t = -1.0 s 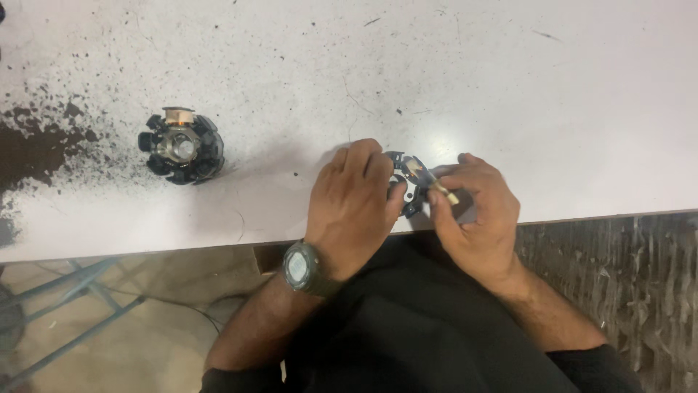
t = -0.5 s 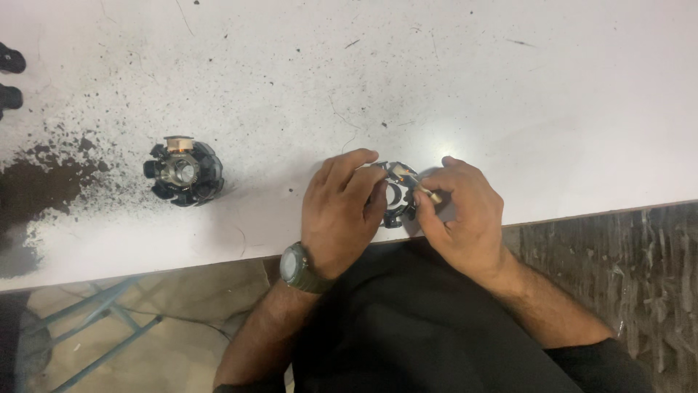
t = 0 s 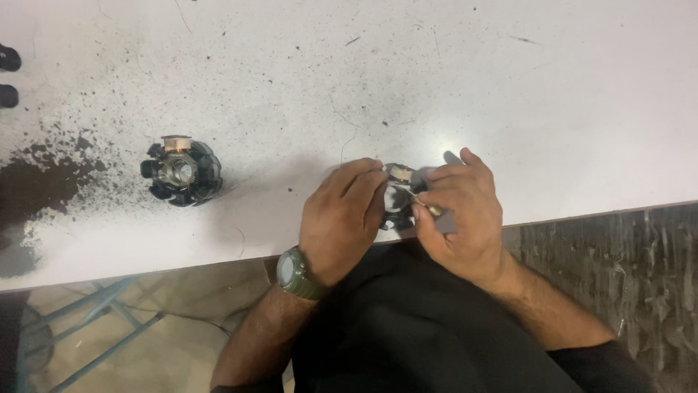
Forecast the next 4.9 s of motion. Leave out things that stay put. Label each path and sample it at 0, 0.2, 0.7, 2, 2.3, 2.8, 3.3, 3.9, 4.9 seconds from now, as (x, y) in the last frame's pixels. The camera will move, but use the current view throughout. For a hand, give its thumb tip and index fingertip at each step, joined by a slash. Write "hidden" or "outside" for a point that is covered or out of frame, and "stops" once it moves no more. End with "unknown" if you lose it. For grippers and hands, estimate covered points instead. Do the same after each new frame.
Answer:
small metal blade tool with taped handle: (425, 204) (418, 204) (414, 204) (494, 182) (400, 214) (395, 209) (394, 211) (396, 210) (397, 200)
left hand: (383, 186)/(382, 175) (383, 190)/(380, 177) (380, 203)/(373, 196) (391, 221)/(384, 200) (371, 207)/(358, 194) (367, 205)/(355, 195) (368, 210)/(361, 200) (369, 201)/(359, 203) (366, 196)/(348, 187)
right hand: (416, 202)/(423, 196) (410, 202)/(416, 196) (406, 201)/(410, 194) (481, 178)/(499, 170) (399, 218)/(405, 208) (393, 211)/(393, 202) (389, 212)/(389, 202) (389, 211)/(392, 200) (394, 198)/(398, 191)

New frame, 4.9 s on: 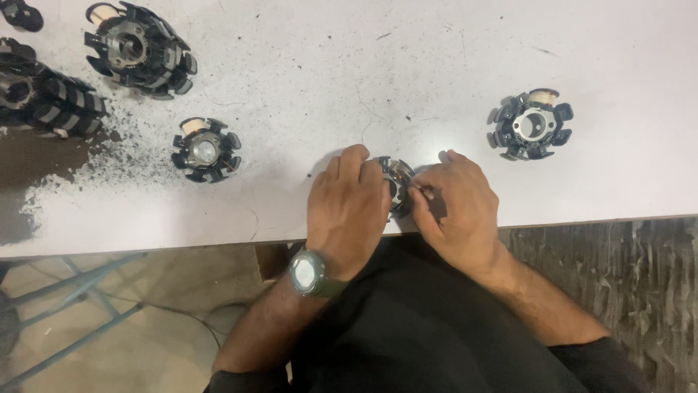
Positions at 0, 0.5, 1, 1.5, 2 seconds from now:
small metal blade tool with taped handle: (421, 190) (426, 184) (430, 180) (435, 187) (429, 200)
black stator with cream coil: (385, 188) (389, 187) (395, 185) (400, 189) (403, 191)
left hand: (389, 185)/(373, 175) (394, 185)/(379, 176) (381, 173)/(382, 163) (388, 188)/(388, 175) (388, 183)/(386, 172)

